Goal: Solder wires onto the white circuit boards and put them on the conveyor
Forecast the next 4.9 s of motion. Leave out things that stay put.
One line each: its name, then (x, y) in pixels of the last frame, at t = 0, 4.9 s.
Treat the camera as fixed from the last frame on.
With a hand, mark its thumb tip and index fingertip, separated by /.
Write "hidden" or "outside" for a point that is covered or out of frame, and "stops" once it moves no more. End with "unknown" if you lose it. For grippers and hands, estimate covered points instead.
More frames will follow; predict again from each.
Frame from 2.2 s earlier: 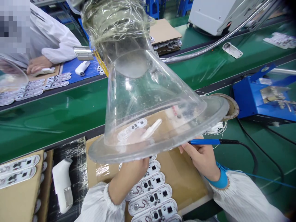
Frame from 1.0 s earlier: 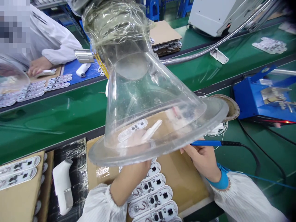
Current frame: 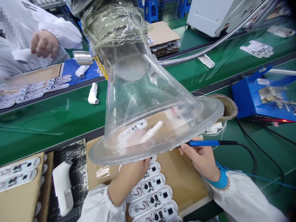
blue soldering iron: (197, 143) (205, 139)
white plastic housing shell: (151, 132) (23, 88)
right hand: (180, 143)/(177, 142) (197, 136)/(189, 135)

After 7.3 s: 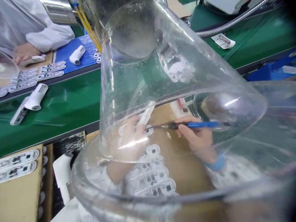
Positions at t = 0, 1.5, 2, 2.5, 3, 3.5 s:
blue soldering iron: (192, 125) (193, 132) (193, 131) (192, 130) (190, 130) hidden
right hand: (178, 125)/(176, 123) (178, 133)/(175, 131) (179, 132)/(176, 130) (178, 131)/(176, 130) (178, 131)/(175, 130) (180, 131)/(177, 129)

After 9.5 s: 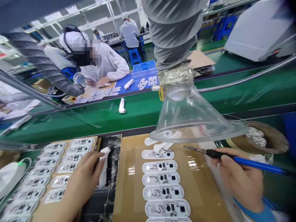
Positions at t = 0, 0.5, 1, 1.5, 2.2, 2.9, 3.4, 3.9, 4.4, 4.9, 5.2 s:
blue soldering iron: (236, 160) (243, 158) (237, 157) (229, 159) (228, 162) (234, 159) (234, 159) (236, 159) (237, 160) (238, 160) (240, 163)
white plastic housing shell: (167, 142) (174, 137) (176, 138) (176, 139) (176, 139) (178, 139) stops
left hand: (103, 159)/(103, 157) (167, 152)/(170, 149) (168, 147)/(171, 151) (169, 151)/(172, 151) (169, 150)/(171, 152) (169, 149)/(171, 147) (170, 147)/(170, 152) (169, 144)/(168, 149) (169, 147)/(169, 152) (169, 147)/(169, 153) (168, 151)/(169, 155)
right hand: (224, 156)/(220, 152) (222, 150)/(218, 147) (215, 152)/(213, 149) (207, 154)/(204, 153) (206, 156)/(203, 155) (211, 153)/(209, 154) (211, 153)/(210, 154) (213, 153)/(211, 153) (214, 153)/(211, 152) (215, 154)/(212, 153) (215, 156)/(212, 155)

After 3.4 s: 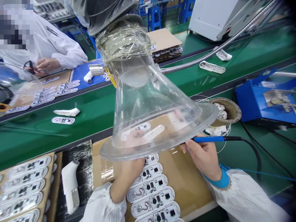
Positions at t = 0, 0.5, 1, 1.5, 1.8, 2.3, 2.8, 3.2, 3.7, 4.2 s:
blue soldering iron: (203, 139) (204, 139) (205, 140) (206, 140) (208, 142) (196, 148) (196, 149) (196, 150) (201, 147) (200, 146)
right hand: (184, 139)/(183, 140) (186, 139)/(184, 139) (187, 138)/(184, 138) (187, 139)/(185, 139) (188, 141)/(185, 140) (179, 148)/(177, 147) (177, 148)/(178, 150) (179, 149)/(177, 149) (182, 146)/(180, 145) (181, 146)/(179, 144)

